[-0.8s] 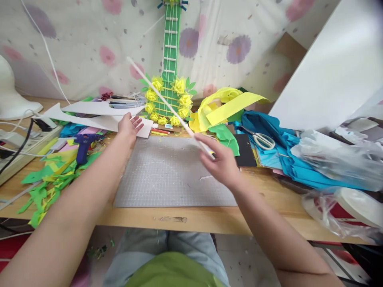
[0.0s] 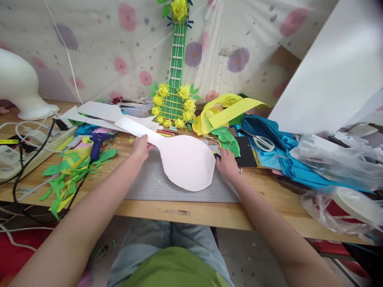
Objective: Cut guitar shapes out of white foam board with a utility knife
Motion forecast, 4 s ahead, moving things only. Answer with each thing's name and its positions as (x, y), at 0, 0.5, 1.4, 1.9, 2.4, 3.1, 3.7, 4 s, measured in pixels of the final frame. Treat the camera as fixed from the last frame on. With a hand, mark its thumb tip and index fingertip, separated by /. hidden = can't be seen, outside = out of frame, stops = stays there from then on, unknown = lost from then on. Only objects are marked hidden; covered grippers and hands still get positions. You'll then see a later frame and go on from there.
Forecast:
white guitar-shaped foam board cutout: (181, 158) (194, 168) (192, 163) stops
white foam board offcut with curved edge: (106, 112) (106, 112) (106, 112) (106, 112) (115, 111) (149, 66) (193, 125) (188, 170)
black and yellow utility knife: (224, 161) (227, 151) (206, 145) (202, 140) (203, 141) (213, 137) (253, 129) hidden
left hand: (149, 136)/(148, 132) (160, 142)/(160, 138) (156, 141)/(153, 136) (145, 137)/(149, 128) (143, 120)/(146, 121) (153, 121)/(154, 117) (146, 144)/(143, 132) (143, 151)/(152, 142)
right hand: (217, 156)/(217, 148) (225, 155)/(225, 146) (209, 150)/(208, 142) (204, 146)/(203, 138) (205, 146)/(204, 138) (213, 142)/(215, 133) (244, 131)/(252, 128) unknown

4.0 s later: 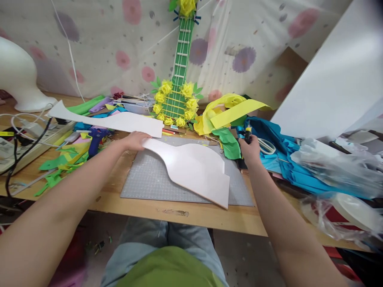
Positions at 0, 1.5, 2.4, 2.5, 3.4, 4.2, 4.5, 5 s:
white guitar-shaped foam board cutout: (197, 151) (197, 151) (197, 151) (197, 151) (197, 151) (189, 157) (191, 161) (192, 162)
white foam board offcut with curved edge: (189, 170) (178, 159) (174, 161) (174, 161) (176, 161) (179, 157) (182, 162) (178, 160)
black and yellow utility knife: hidden (173, 148) (169, 149) (170, 149) (171, 150) (198, 136) (218, 139) hidden
left hand: (143, 149)/(152, 140) (136, 147)/(138, 146) (129, 154)/(134, 153) (131, 154)/(135, 153) (136, 156)/(142, 153) (143, 163)/(142, 151) (140, 162)/(142, 152) (136, 161)/(138, 154)

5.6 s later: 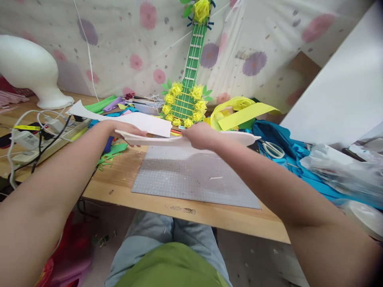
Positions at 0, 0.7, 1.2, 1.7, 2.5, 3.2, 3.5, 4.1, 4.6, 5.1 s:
white guitar-shaped foam board cutout: (200, 142) (213, 181) (216, 181) (218, 176) stops
white foam board offcut with curved edge: (186, 140) (206, 155) (202, 160) stops
left hand: (148, 133)/(145, 140) (158, 139)/(159, 140) (150, 142)/(152, 144) (148, 146)/(151, 146) (151, 154)/(152, 146) (151, 153)/(153, 148) (151, 153)/(153, 146) (152, 153)/(152, 147) (156, 151)/(154, 148) (155, 151)/(153, 148)
right hand: (191, 141)/(186, 141) (194, 158)/(190, 154) (171, 163)/(176, 155) stops

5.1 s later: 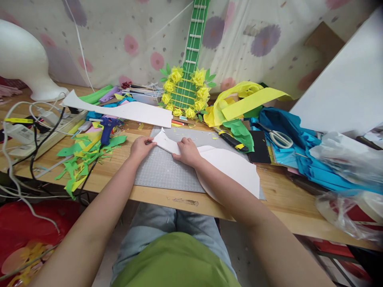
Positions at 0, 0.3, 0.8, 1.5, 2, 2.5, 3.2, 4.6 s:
white guitar-shaped foam board cutout: (221, 167) (221, 168) (221, 168) (221, 167) (205, 171) (209, 168) (204, 170) (217, 164)
white foam board offcut with curved edge: (205, 148) (205, 149) (205, 149) (205, 147) (192, 146) stops
orange pen: (178, 122) (178, 122) (178, 122) (178, 122) (176, 121) (188, 116) (180, 120) (170, 128)
left hand: (156, 143)/(154, 140) (156, 143)/(154, 140) (156, 143)/(154, 140) (170, 147)/(171, 144) stops
right hand: (173, 155)/(178, 147) (173, 154)/(178, 147) (173, 154)/(178, 148) (171, 155)/(178, 147) (181, 123)/(179, 123) (188, 117)/(189, 118) (179, 123)/(179, 126) (164, 128)/(163, 133)

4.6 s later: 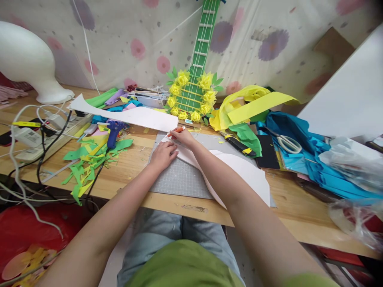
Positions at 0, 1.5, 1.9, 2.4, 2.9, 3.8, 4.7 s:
white guitar-shaped foam board cutout: (225, 169) (224, 180) (222, 180) (224, 180) (230, 180) (230, 180) (233, 181)
orange pen: (177, 132) (209, 147) (207, 146) (210, 147) (216, 145) (236, 136) (199, 151)
left hand: (177, 152)/(178, 148) (184, 156)/(177, 149) (184, 156)/(177, 149) (184, 156)/(177, 149) (184, 155)/(177, 149) (184, 155)/(177, 149) (174, 145)/(176, 143)
right hand: (170, 132)/(169, 136) (199, 150)/(200, 151) (197, 146)/(198, 148) (200, 147)/(202, 150) (208, 151)/(210, 152) (226, 140)/(228, 145) (191, 168)/(191, 153)

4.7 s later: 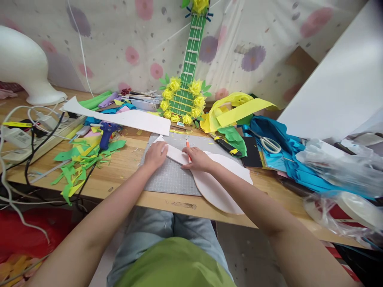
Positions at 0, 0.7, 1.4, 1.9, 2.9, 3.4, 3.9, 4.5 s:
white guitar-shaped foam board cutout: (217, 177) (214, 173) (233, 124) (226, 133) (229, 148) stops
white foam board offcut with curved edge: (208, 154) (208, 154) (203, 163) (197, 164) (191, 165) stops
orange pen: (189, 151) (190, 147) (204, 119) (198, 128) (210, 134) (189, 135) stops
left hand: (165, 146)/(167, 145) (151, 149)/(156, 138) (178, 165)/(181, 148) (171, 158)/(172, 146) (181, 132)/(182, 129) (169, 134)/(170, 134) (174, 136)/(173, 139) (179, 136)/(178, 138)
right hand: (182, 168)/(182, 154) (184, 160)/(183, 149) (207, 127)/(200, 121) (201, 139)/(194, 132) (208, 126)/(204, 129) (192, 130)/(188, 134) (188, 131)/(185, 136) (190, 127)/(183, 133)

